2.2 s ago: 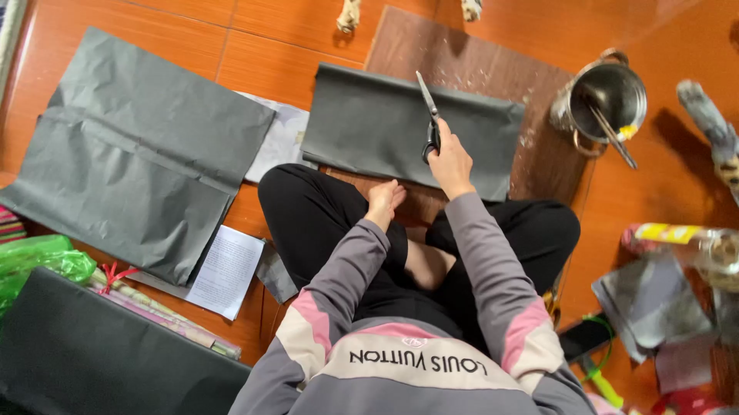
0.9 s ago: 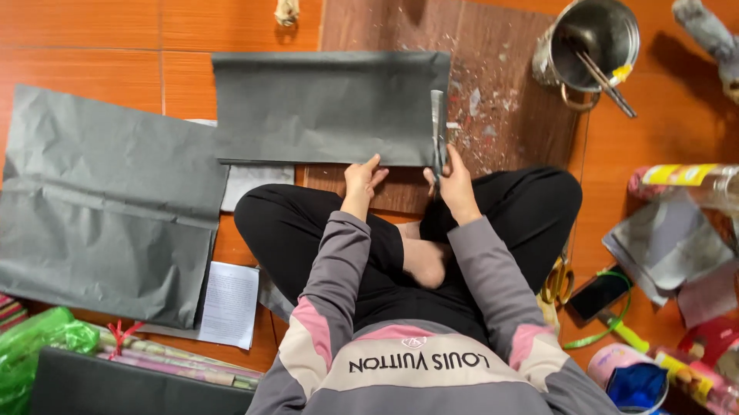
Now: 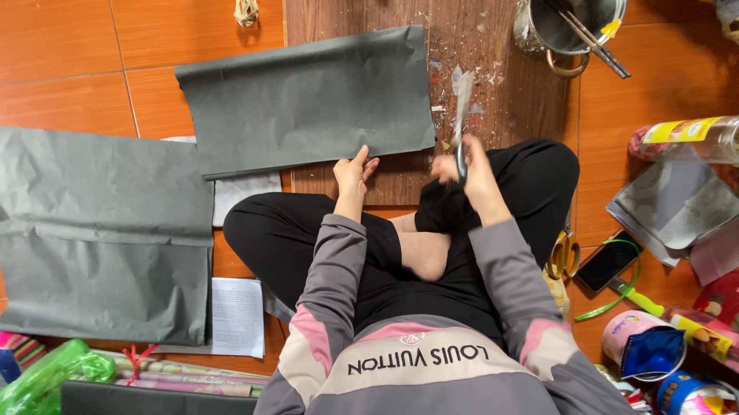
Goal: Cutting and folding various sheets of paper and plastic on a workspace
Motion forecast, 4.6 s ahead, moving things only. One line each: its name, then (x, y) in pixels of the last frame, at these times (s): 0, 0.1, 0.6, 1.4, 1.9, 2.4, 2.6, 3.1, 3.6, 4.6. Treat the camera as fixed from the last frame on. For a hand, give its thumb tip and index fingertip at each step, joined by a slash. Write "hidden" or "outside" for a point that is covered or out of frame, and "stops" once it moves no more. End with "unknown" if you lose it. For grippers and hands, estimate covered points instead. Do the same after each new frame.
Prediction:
black-handled scissors: (460, 136) (465, 116) (449, 112) (458, 124) (414, 185) (414, 165) (412, 165) (407, 166) (406, 168) (419, 152)
folded dark gray paper sheet: (309, 104) (313, 102) (318, 98) (311, 97) (308, 92) (310, 90) (308, 89) (312, 88) (311, 92) (337, 112)
left hand: (365, 146)/(360, 155) (365, 146)/(359, 155) (371, 149)/(361, 157) (371, 142)/(363, 149) (374, 130)/(366, 141) (374, 132)/(365, 146) (373, 132)/(364, 144) (373, 134)/(365, 146) (375, 134)/(366, 148) (388, 152)/(377, 163)
right hand: (438, 163)/(448, 141) (441, 139)/(464, 116) (435, 134)/(453, 114) (440, 137)/(457, 127) (400, 205)/(408, 189) (400, 170)/(405, 172) (398, 174)/(404, 174) (394, 173)/(400, 173) (389, 181)/(396, 179) (401, 159)/(406, 165)

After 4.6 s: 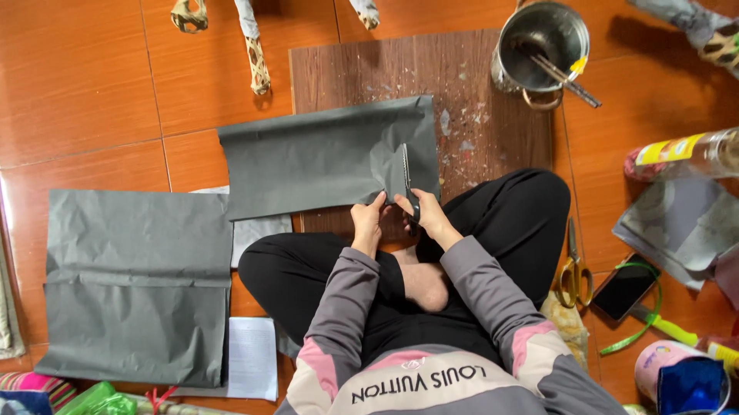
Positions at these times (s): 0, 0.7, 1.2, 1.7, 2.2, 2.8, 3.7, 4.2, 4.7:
black-handled scissors: (409, 187) (407, 159) (406, 149) (413, 199) (396, 222) (388, 207) (396, 197) (395, 191) (399, 177)
folded dark gray paper sheet: (331, 157) (326, 172) (327, 176) (295, 162) (300, 157) (311, 158) (329, 159) (330, 160) (337, 164)
left hand: (385, 190)/(377, 201) (387, 195)/(382, 204) (388, 202)/(384, 208) (368, 173)/(367, 182) (361, 170)/(359, 185) (376, 180)/(375, 194) (372, 185)/(363, 197) (374, 185)/(363, 193) (377, 189)/(365, 195)
right hand: (392, 194)/(399, 199) (389, 167)/(400, 171) (391, 155)/(401, 158) (410, 206)/(406, 202) (386, 231)/(390, 224) (371, 221)/(383, 212) (382, 200)/(391, 197) (382, 197)/(384, 200) (387, 179)/(400, 177)

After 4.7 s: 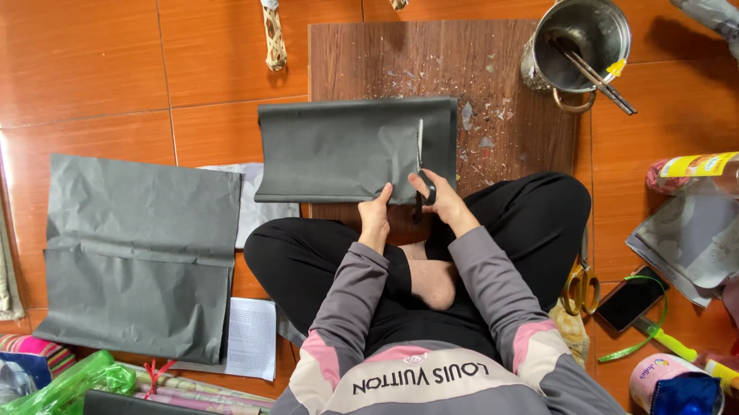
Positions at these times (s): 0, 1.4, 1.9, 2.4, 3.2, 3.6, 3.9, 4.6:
black-handled scissors: (420, 171) (417, 170) (417, 217) (392, 213) (403, 199) (406, 193) (406, 189) (409, 173)
folded dark gray paper sheet: (356, 151) (331, 156) (325, 134) (322, 132) (342, 133) (349, 145) (350, 150) (356, 157)
left hand: (395, 180)/(381, 185) (380, 172)/(373, 183) (363, 158)/(361, 169) (358, 154)/(358, 167) (379, 164)/(376, 170) (390, 174)/(380, 181) (389, 180)/(382, 184) (395, 188)/(387, 189)
right hand: (408, 172)/(420, 170) (397, 184)/(404, 162) (415, 223)/(422, 212) (376, 232)/(388, 212) (390, 212)/(397, 201) (388, 201)/(401, 195) (394, 193)/(399, 192) (388, 184)/(398, 182)

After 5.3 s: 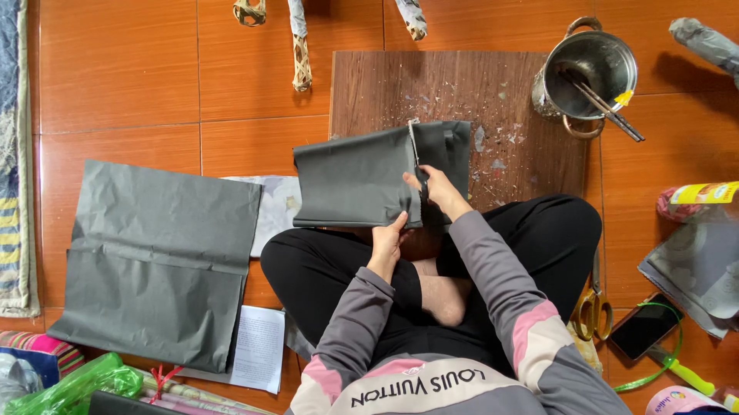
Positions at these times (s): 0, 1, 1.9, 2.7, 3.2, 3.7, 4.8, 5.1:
black-handled scissors: (417, 165) (431, 211) (406, 215) (409, 196) (410, 183) (416, 161) (414, 233) (396, 226)
folded dark gray paper sheet: (358, 179) (352, 145) (367, 152) (376, 160) (375, 165) (369, 167) (352, 149) (366, 153)
left hand: (408, 207)/(399, 209) (371, 173)/(365, 186) (388, 186)/(381, 193) (395, 195)/(385, 198) (397, 199)/(386, 201) (400, 199)/(388, 200) (370, 178)/(365, 189) (387, 184)/(379, 193)
right hand: (400, 175)/(412, 173) (427, 220)/(423, 209) (396, 225)/(398, 227) (393, 201)/(398, 204) (401, 183)/(405, 187) (399, 169)/(410, 168) (404, 246)/(410, 228) (379, 242)/(393, 224)

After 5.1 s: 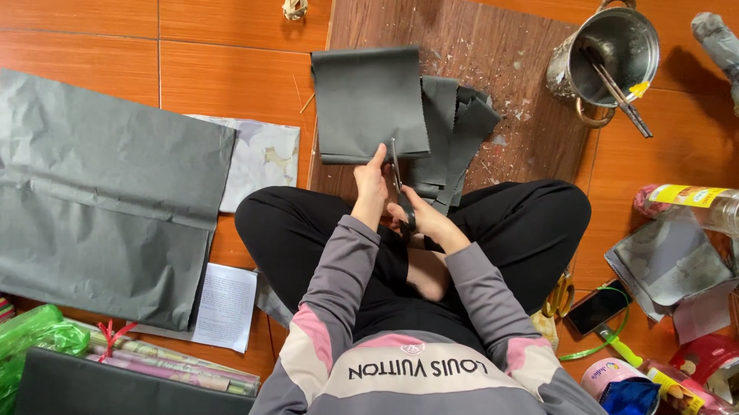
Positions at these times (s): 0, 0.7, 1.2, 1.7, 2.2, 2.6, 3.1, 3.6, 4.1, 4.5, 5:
black-handled scissors: (400, 190) (402, 188) (402, 179) (401, 162) (399, 148) (397, 135) (396, 120) (391, 147) (407, 134) (419, 177) (398, 184)
folded dark gray paper sheet: (368, 104) (374, 108) (375, 112) (377, 114) (374, 118) (374, 120) (364, 126) (363, 125) (377, 127) (349, 105) (361, 107)
left hand: (388, 142)/(376, 151) (384, 145)/(379, 156) (382, 152)/(368, 163) (382, 151)/(368, 164) (383, 154)/(371, 162) (383, 159)/(371, 165) (384, 160)/(371, 163) (391, 157)/(376, 161) (377, 160)/(359, 148) (364, 140)/(344, 130) (374, 146)/(347, 131)
right hand: (381, 206)/(394, 187) (380, 204)/(391, 186) (380, 188)/(387, 187) (386, 170)/(390, 162) (382, 155)/(388, 150) (377, 143)/(384, 135) (377, 129)/(384, 128) (372, 158)/(384, 165) (395, 168)/(408, 134) (411, 207)/(420, 173) (390, 214)/(393, 189)

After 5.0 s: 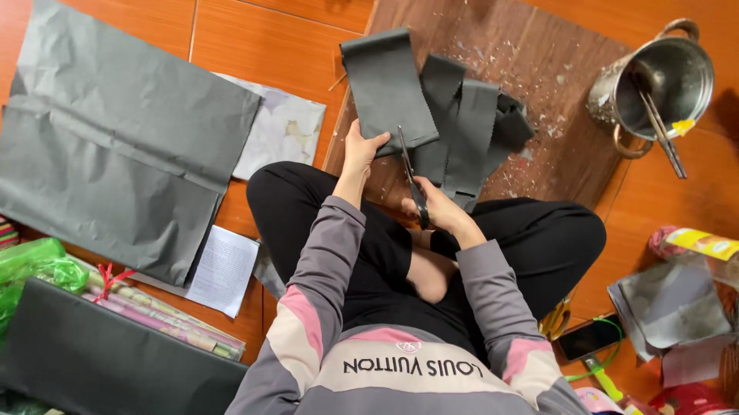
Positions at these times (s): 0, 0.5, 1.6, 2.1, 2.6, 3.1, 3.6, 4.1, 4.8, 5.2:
black-handled scissors: (411, 178) (409, 185) (410, 176) (411, 165) (410, 142) (509, 112) (602, 165) (610, 181) stops
folded dark gray paper sheet: (388, 92) (387, 100) (395, 128) (396, 138) (388, 141) (387, 131) (395, 129) (416, 128) (421, 128) (430, 112)
bunch of dark gray paper strips: (471, 133) (471, 133) (471, 133) (471, 133) (471, 133) (471, 133) (471, 133) (463, 135) (445, 130) (457, 132)
left hand: (394, 135)/(370, 115) (392, 141)/(372, 119) (390, 141)/(362, 112) (395, 148)/(378, 115) (394, 151)/(383, 123) (395, 143)/(382, 111) (398, 141)/(388, 113) (407, 137)/(388, 123) (411, 149)/(405, 138) (418, 151)/(413, 143)
right hand: (398, 206)/(405, 181) (396, 203)/(402, 190) (393, 191)/(400, 180) (394, 178)/(401, 169) (392, 158)/(401, 143) (483, 141)/(504, 126) (602, 191)/(612, 168) (476, 149)/(502, 150) (445, 154)/(465, 150) (433, 155)/(452, 150)

